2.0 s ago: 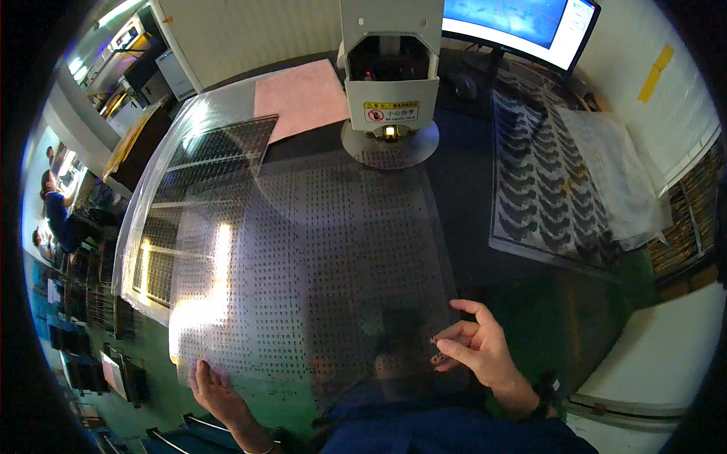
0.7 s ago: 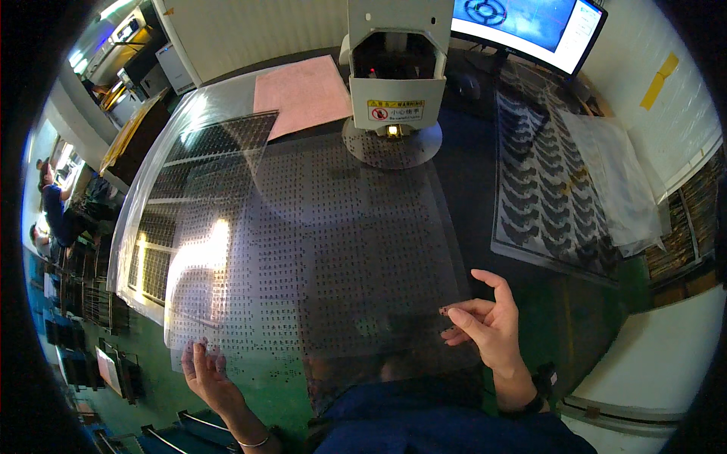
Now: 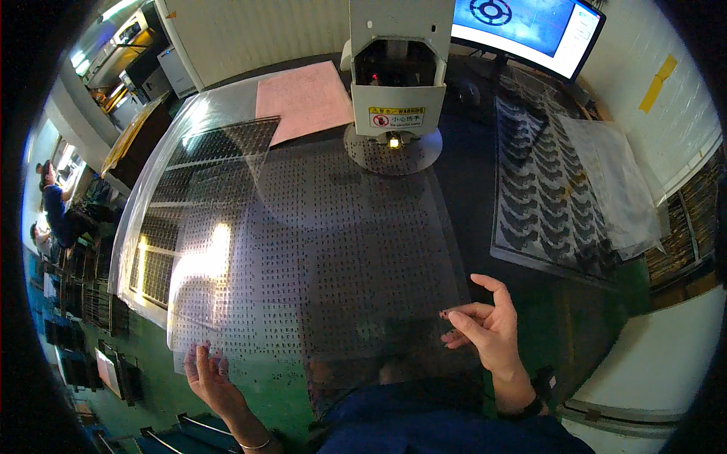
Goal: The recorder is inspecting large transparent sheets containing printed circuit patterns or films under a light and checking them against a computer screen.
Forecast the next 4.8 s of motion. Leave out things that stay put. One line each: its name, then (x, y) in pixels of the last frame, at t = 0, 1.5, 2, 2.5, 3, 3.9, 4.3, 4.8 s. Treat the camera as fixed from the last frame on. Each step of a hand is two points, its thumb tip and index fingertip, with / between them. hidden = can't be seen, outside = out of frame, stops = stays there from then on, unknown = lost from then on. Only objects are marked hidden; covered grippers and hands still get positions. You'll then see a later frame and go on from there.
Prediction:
clear film sheet with small black marks: (316, 261) (297, 292) (305, 280) (308, 269) (310, 266) (310, 263) (302, 279) (305, 282)
left hand: (196, 351)/(192, 344) (190, 374)/(185, 364) (188, 362)/(180, 351) (191, 352)/(182, 341) (190, 350)/(184, 337) (192, 349)/(186, 337) (189, 359)/(182, 347) (191, 363)/(181, 349)
right hand: (459, 314)/(474, 278) (439, 360)/(426, 345) (451, 341)/(443, 331) (458, 326)/(448, 313) (459, 322)/(449, 309) (459, 320)/(449, 307) (447, 340)/(439, 335) (450, 346)/(443, 339)

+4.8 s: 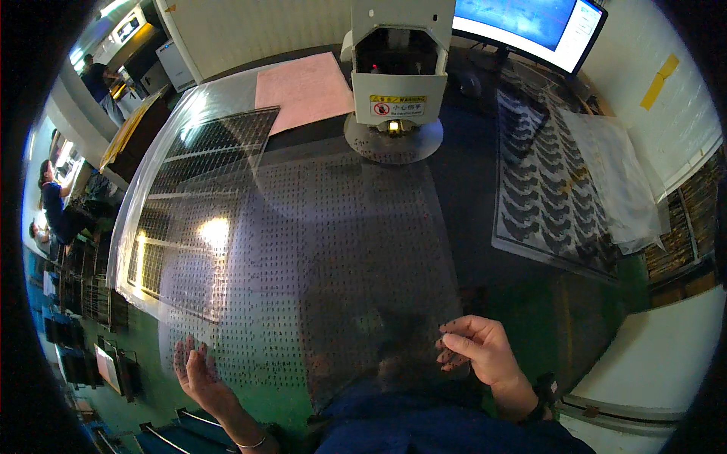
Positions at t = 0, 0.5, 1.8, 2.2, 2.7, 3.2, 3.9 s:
clear film sheet with small black marks: (303, 272) (310, 262) (279, 285) (257, 272) (265, 261) (288, 290) (301, 266)
left hand: (189, 356)/(179, 342) (191, 350)/(181, 335) (181, 373)/(171, 363) (183, 381)/(171, 373) (178, 379)/(167, 370) (179, 367)/(169, 357) (181, 346)/(169, 333)

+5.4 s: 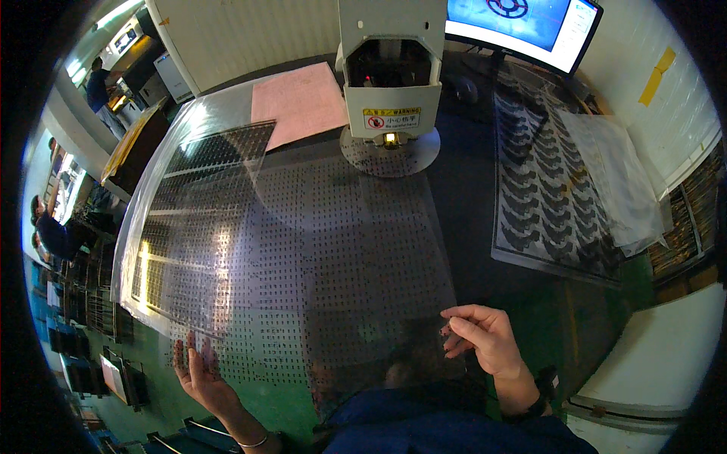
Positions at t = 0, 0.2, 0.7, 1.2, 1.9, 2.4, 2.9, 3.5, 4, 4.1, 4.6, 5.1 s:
clear film sheet with small black marks: (304, 270) (307, 268) (277, 291) (284, 278) (486, 285) (482, 272) (479, 264) (478, 258) stops
left hand: (189, 353)/(178, 340) (190, 353)/(178, 340) (190, 367)/(184, 361) (219, 397)/(217, 387) (353, 377)/(351, 384) (353, 364)/(350, 365) (349, 351)/(348, 351) (347, 345)/(346, 345) stops
right hand: (457, 320)/(445, 315) (458, 320)/(446, 314) (439, 340)/(428, 326) (471, 313)/(472, 285) (614, 319)/(612, 306) (614, 312)/(612, 298) (613, 309)/(610, 295) (611, 304)/(608, 290) stops

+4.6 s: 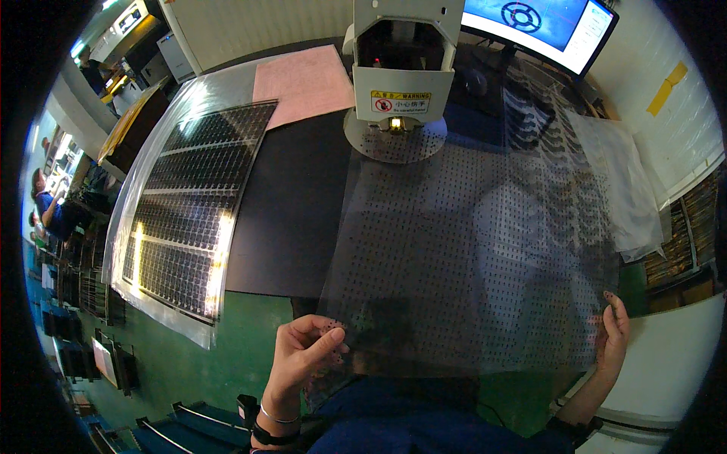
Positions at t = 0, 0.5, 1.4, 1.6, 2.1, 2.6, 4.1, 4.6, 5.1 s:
clear film sheet with small black marks: (479, 251) (480, 252) (485, 265) (484, 264) (479, 255) (479, 252) (481, 259) (488, 288) (482, 278)
left hand: (339, 332)/(339, 329) (340, 334)/(340, 330) (342, 345)/(339, 367) (341, 342)/(338, 363) (335, 331)/(335, 353) (335, 325)/(336, 344) (337, 336)/(334, 357) (351, 369)/(357, 377) (355, 378)/(353, 337)
right hand: (610, 307)/(607, 293) (611, 306)/(609, 292) (615, 317)/(613, 304) (613, 316)/(612, 303) (612, 310)/(609, 297) (614, 307)/(611, 293) (614, 313)/(609, 302) (600, 347)/(614, 309) (605, 334)/(613, 307)

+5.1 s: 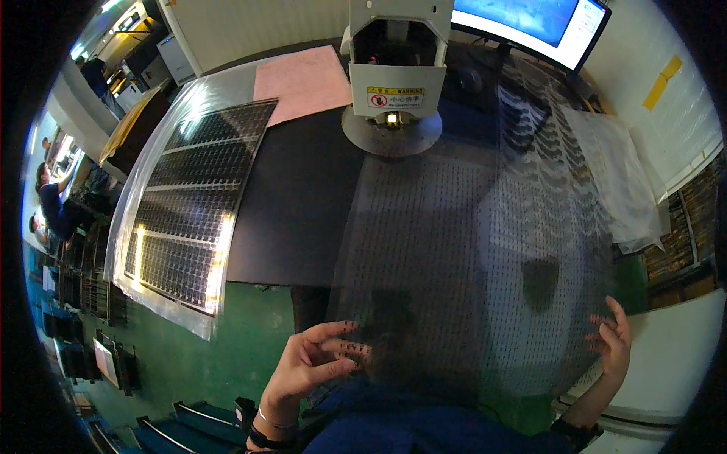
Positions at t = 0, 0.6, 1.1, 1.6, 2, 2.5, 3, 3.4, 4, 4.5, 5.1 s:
clear film sheet with small black marks: (479, 268) (475, 254) (473, 250) (474, 248) (475, 246) (452, 256) (329, 187) (330, 146) (345, 72) (378, 79) (378, 54)
left hand: (353, 367)/(352, 326) (352, 346)/(349, 309) (349, 338)/(348, 302) (349, 334)/(348, 300) (349, 333)/(351, 304) (342, 307)/(350, 288) (229, 339)/(229, 313) (194, 331)/(187, 310) (160, 248)/(162, 239) (197, 206)/(197, 206) (166, 211)/(172, 220)
right hand: (604, 325)/(612, 299) (604, 312)/(612, 288) (606, 309)/(613, 284) (606, 307)/(613, 283) (608, 307)/(613, 281) (606, 302)/(589, 296) (568, 282)/(559, 253) (557, 243)/(553, 233) (576, 210)/(588, 177) (553, 179)/(541, 163) (579, 186)/(566, 168)

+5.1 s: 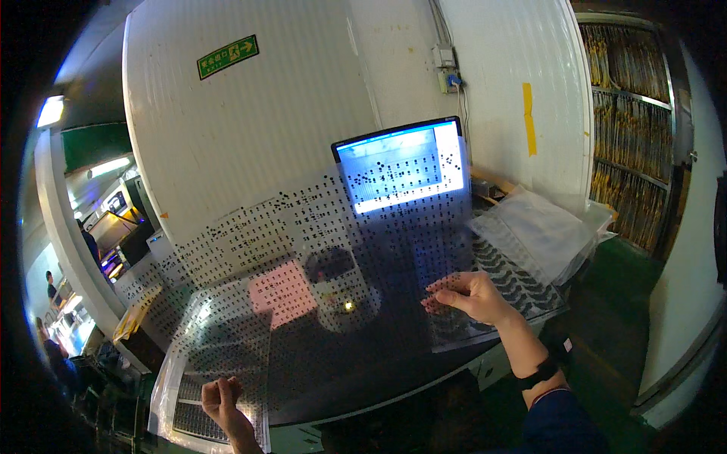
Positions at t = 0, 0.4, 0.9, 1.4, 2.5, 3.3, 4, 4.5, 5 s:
clear film sheet with small black marks: (312, 284) (342, 285) (489, 258) (489, 272) (445, 313) stops
film sheet with dense black grid pattern: (218, 380) (218, 380) (218, 380) (218, 380) (218, 380) (260, 418) stops
left hand: (221, 379)/(225, 385) (224, 382)/(227, 393) (304, 412)/(294, 393) (310, 451)/(303, 440) (268, 452)/(258, 446) outside outside outside outside
right hand: (441, 294)/(430, 290) (467, 299)/(454, 285) (552, 317)/(555, 303) (498, 306)/(506, 290) (498, 316)/(486, 304) outside outside stops

